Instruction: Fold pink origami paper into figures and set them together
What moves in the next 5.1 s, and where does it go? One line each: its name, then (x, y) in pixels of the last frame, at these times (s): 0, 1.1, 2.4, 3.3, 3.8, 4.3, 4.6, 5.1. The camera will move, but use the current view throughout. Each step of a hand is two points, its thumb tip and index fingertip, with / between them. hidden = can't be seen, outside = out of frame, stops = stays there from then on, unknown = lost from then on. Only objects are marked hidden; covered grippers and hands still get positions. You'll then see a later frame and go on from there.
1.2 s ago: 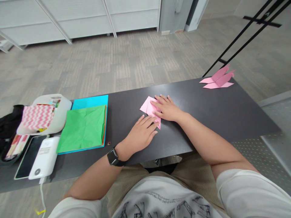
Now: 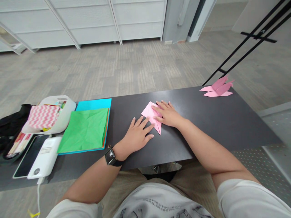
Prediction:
pink origami paper: (153, 115) (155, 119) (152, 114) (152, 114) (152, 122) (153, 121) (154, 115) (153, 112)
left hand: (152, 135)/(154, 125) (153, 139)/(154, 127) (151, 130)/(154, 125) (153, 132)/(154, 129) (147, 124)/(143, 112) (147, 123)/(143, 110) (148, 120)/(137, 103) (150, 119)/(152, 114)
right hand: (154, 117)/(152, 107) (155, 113)/(151, 111) (154, 117)/(149, 112) (154, 118)/(149, 112) (156, 113)/(153, 107) (156, 112)/(156, 109) (158, 109)/(158, 102) (162, 110)/(162, 100)

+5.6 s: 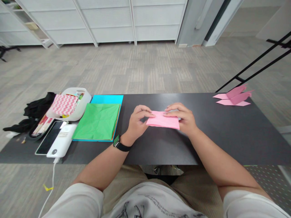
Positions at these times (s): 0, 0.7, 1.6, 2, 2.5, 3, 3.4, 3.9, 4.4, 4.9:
pink origami paper: (163, 120) (157, 117) (157, 115) (155, 114) (157, 115) (159, 116) (159, 115) (159, 115) (158, 114) (157, 113)
left hand: (154, 117)/(153, 117) (153, 120)/(158, 113) (155, 122)/(159, 119) (152, 120)/(158, 116) (154, 125)/(159, 123) (156, 130)/(159, 131) (156, 129)/(158, 132) (157, 127)/(162, 123) (158, 127)/(161, 123) (158, 126)/(161, 119)
right hand: (165, 119)/(162, 115) (161, 121)/(155, 113) (171, 117)/(160, 111) (168, 118)/(159, 109) (164, 118)/(163, 120) (167, 119)/(166, 121) (166, 118)/(166, 118) (163, 116)/(164, 117) (161, 115)/(163, 116) (162, 114)/(162, 109)

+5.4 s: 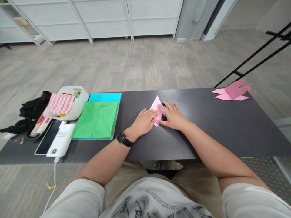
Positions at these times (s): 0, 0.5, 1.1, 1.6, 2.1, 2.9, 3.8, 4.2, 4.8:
left hand: (154, 119)/(159, 115) (158, 124)/(160, 116) (158, 125)/(160, 116) (158, 125)/(160, 115) (159, 125)/(160, 114) (160, 132)/(161, 114) (145, 113)/(148, 105) (142, 114)/(150, 107) (152, 119)/(153, 119)
right hand: (157, 122)/(159, 105) (159, 120)/(161, 101) (158, 118)/(163, 101) (162, 109)/(169, 98) (161, 114)/(164, 100) (158, 121)/(160, 102) (161, 118)/(160, 111) (162, 117)/(161, 111) (163, 118)/(160, 114)

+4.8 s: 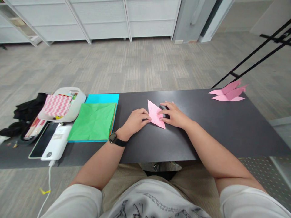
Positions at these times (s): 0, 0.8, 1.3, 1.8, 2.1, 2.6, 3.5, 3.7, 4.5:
left hand: (150, 120)/(151, 121) (150, 121)/(150, 121) (149, 119)/(147, 118) (150, 117)/(148, 116) (150, 116)/(148, 115) (146, 114)/(149, 113) (153, 125)/(153, 115) (154, 128)/(154, 117) (156, 137)/(157, 125)
right hand: (161, 119)/(158, 115) (160, 126)/(155, 119) (159, 124)/(154, 117) (158, 124)/(153, 117) (158, 123)/(153, 116) (157, 122)/(153, 117) (159, 118)/(155, 113) stops

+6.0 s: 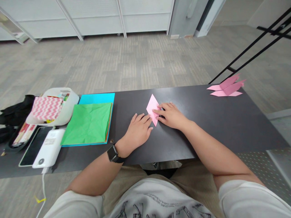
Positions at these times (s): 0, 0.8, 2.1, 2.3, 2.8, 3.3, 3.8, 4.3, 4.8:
pink origami paper: (153, 109) (153, 109) (151, 116) stops
left hand: (151, 127)/(153, 120) (154, 133)/(155, 130) (148, 118)/(149, 112) (148, 117)/(148, 110) (148, 116)/(149, 110) (149, 116)/(148, 115) (147, 117)/(148, 118) (145, 120)/(148, 122) (147, 126)/(151, 121)
right hand: (157, 118)/(152, 112) (158, 118)/(153, 112) (154, 116)/(152, 112) (154, 116)/(152, 112) (156, 115)/(152, 110) (154, 115)/(153, 113) (154, 115)/(153, 116) (157, 118)/(153, 119) (158, 119)/(153, 121)

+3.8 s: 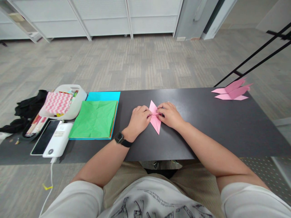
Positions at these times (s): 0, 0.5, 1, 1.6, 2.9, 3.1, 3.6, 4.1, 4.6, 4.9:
left hand: (151, 116)/(151, 117) (149, 119)/(151, 121) (150, 125)/(154, 120) (155, 123)/(156, 116) (154, 123)/(154, 119) (154, 123)/(154, 118) (152, 115)/(151, 116) (150, 114)/(152, 113) (154, 117)/(154, 111) (151, 117)/(154, 112)
right hand: (158, 115)/(156, 116) (160, 117)/(156, 119) (161, 119)/(156, 120) (166, 114)/(160, 116) (166, 116)/(159, 118) (168, 115)/(161, 115) (159, 114)/(159, 115) (159, 113)/(157, 112) (160, 110)/(156, 109) (163, 110)/(156, 107)

